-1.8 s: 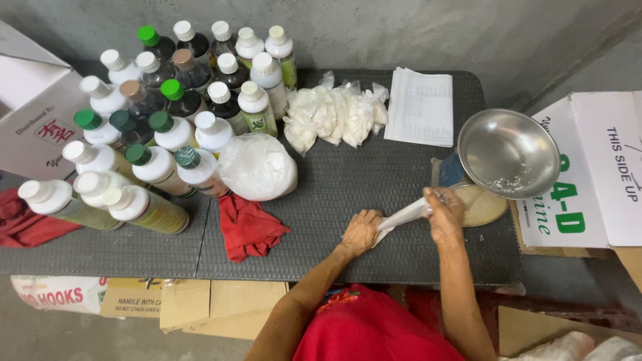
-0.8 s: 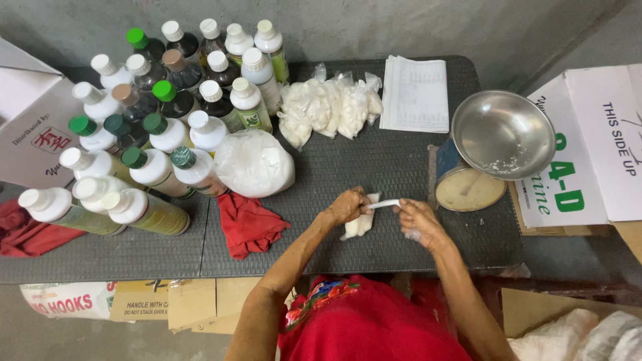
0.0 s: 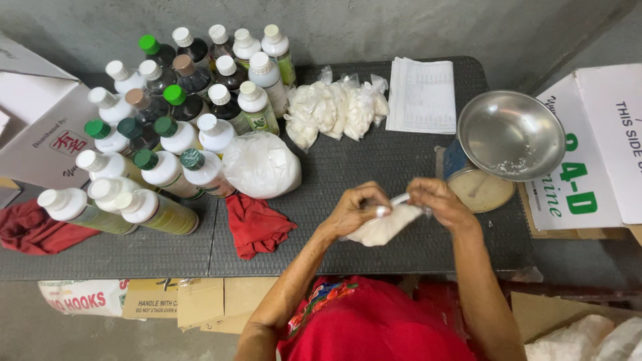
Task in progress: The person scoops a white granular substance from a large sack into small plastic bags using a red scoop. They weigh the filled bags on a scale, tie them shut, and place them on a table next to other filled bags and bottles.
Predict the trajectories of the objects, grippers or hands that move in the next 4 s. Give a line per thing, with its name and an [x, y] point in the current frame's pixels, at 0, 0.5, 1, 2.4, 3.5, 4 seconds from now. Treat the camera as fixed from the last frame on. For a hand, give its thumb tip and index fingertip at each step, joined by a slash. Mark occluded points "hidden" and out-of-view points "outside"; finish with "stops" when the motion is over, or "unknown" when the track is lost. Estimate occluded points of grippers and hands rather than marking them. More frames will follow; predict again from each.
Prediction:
small filled plastic bag: [381, 227] [369, 229] [356, 212] [363, 212] [359, 212] [359, 208]
left hand: [387, 212]/[389, 209] [357, 215]/[361, 212] [356, 217]/[359, 215] [365, 212]/[365, 209] [356, 214]/[359, 216] [364, 217]/[363, 211]
right hand: [411, 194]/[406, 198] [377, 203]/[369, 202] [361, 225]/[362, 217] [371, 210]/[369, 209] [362, 222]/[365, 218] [362, 210]/[363, 208]

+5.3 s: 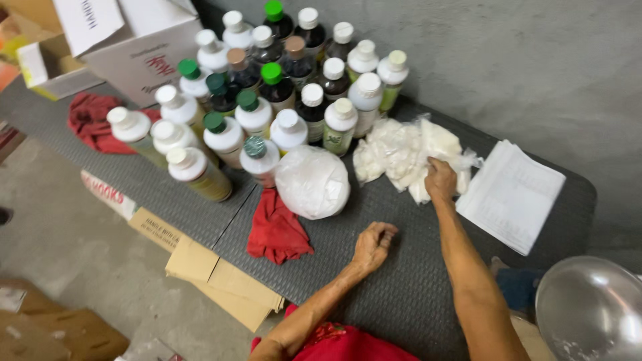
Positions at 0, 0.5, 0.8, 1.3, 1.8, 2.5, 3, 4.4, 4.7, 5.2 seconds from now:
small filled plastic bag: [440, 142] [458, 136] stops
clear open plastic bag: [311, 178] [311, 178] [313, 174] [290, 170] [349, 226] [425, 298] outside outside outside outside
left hand: [388, 235]/[394, 230] [307, 191]/[307, 180] [315, 190]/[315, 178] [270, 166]/[278, 158] [308, 221]/[309, 221] [390, 281]/[400, 276] outside outside outside outside
right hand: [428, 166]/[428, 157] [407, 189]/[410, 177] [353, 227]/[349, 215] [335, 237]/[334, 224] [402, 240]/[409, 233] [476, 356]/[471, 347] outside outside outside outside

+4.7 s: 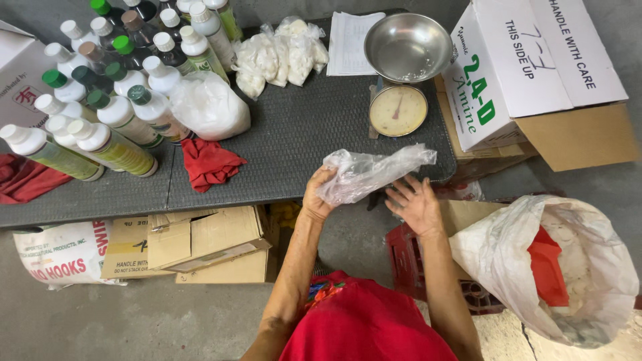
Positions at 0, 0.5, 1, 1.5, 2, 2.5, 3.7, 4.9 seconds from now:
clear open plastic bag: [371, 171] [373, 179] [379, 173] [377, 174] [388, 186] [375, 189] [388, 198] [400, 199]
left hand: [334, 171]/[343, 159] [349, 166]/[357, 163] [367, 173]/[366, 170] [345, 172]/[359, 169] [383, 199]/[380, 193] [359, 173]/[365, 172] [365, 182]/[369, 184] [383, 185]/[381, 176]
right hand: [426, 180]/[405, 176] [391, 170]/[391, 164] [412, 169]/[412, 163] [413, 180]/[402, 177] [416, 185]/[408, 177] [389, 196]/[385, 196] [420, 189]/[418, 181] [421, 216]/[414, 195]

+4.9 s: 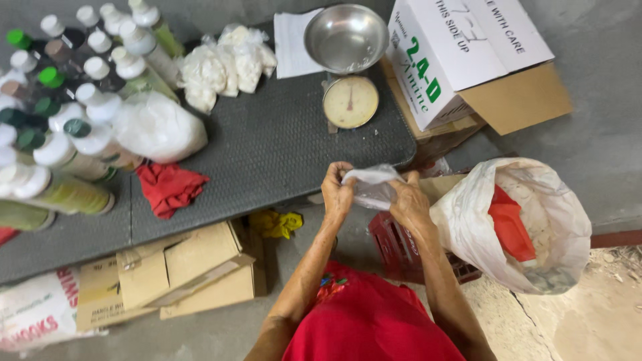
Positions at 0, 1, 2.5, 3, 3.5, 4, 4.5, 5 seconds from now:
clear open plastic bag: [373, 187] [413, 182] [455, 191] [440, 184] [427, 178] [415, 180] [443, 181] [410, 225]
red plastic scoop: [511, 224] [509, 202] [508, 228] [485, 201] [489, 214] [500, 226] [512, 240] [504, 246]
left hand: [354, 175]/[350, 166] [416, 166]/[431, 159] [496, 176]/[495, 157] [492, 170]/[491, 154] [475, 173]/[474, 157] [450, 167]/[455, 159] [489, 167]/[497, 154] [457, 221]/[453, 216]
right hand: [396, 199]/[386, 180] [513, 233]/[521, 223] [513, 240]/[521, 239] [488, 211]/[499, 211] [495, 229]/[504, 232] [495, 243]/[510, 249] [509, 255]/[519, 264] [502, 268]/[513, 271]

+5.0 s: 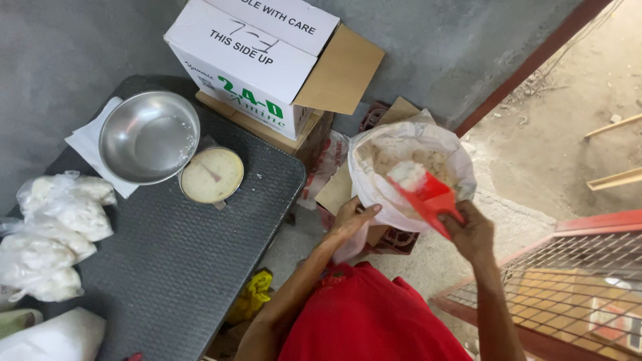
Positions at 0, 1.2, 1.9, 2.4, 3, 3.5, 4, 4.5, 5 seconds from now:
clear open plastic bag: [352, 240] [331, 200] [289, 185] [212, 151] [161, 134] [162, 141] [160, 143] [159, 136] [159, 135]
red plastic scoop: [427, 197] [473, 173] [339, 193] [255, 178] [189, 134] [163, 122] [158, 126] [154, 120] [171, 122]
left hand: [381, 208]/[376, 201] [315, 171]/[307, 171] [273, 167]/[276, 172] [188, 152]/[194, 146] [141, 139]/[147, 132] [139, 139]/[147, 131] [134, 141]/[141, 132] [144, 145]/[140, 137] [143, 150]/[131, 138]
right hand: [440, 217]/[449, 211] [488, 194]/[500, 187] [365, 209]/[370, 200] [281, 188]/[288, 175] [207, 142]/[206, 120] [176, 119]/[164, 120] [173, 119]/[159, 122] [174, 113]/[163, 114] [197, 135]/[193, 117]

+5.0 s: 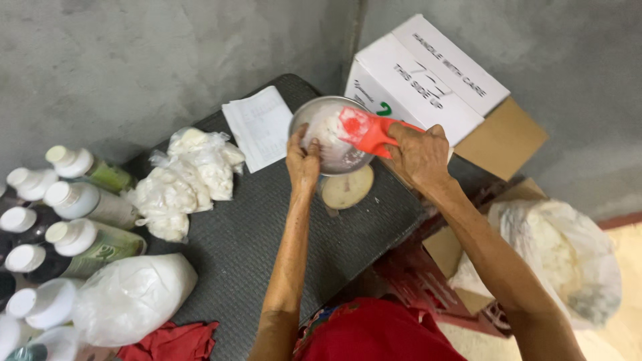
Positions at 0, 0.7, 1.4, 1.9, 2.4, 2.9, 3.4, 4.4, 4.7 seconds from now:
red plastic scoop: [367, 131] [586, 216] [552, 277] [553, 278] [511, 245] [541, 260] [563, 277] [593, 264] [571, 228]
left hand: [314, 143]/[304, 128] [465, 226]/[469, 206] [531, 316]/[533, 312] [537, 271]/[535, 243] [504, 236]/[503, 209] [496, 240]/[499, 212] [545, 263]/[538, 241] [532, 275]/[531, 256] [458, 226]/[455, 201]
right hand: [385, 151]/[390, 135] [615, 247]/[634, 248] [570, 286]/[569, 281] [565, 289]/[568, 277] [521, 258]/[529, 248] [554, 274]/[562, 269] [580, 297]/[590, 296] [615, 291]/[629, 293] [597, 257]/[612, 260]

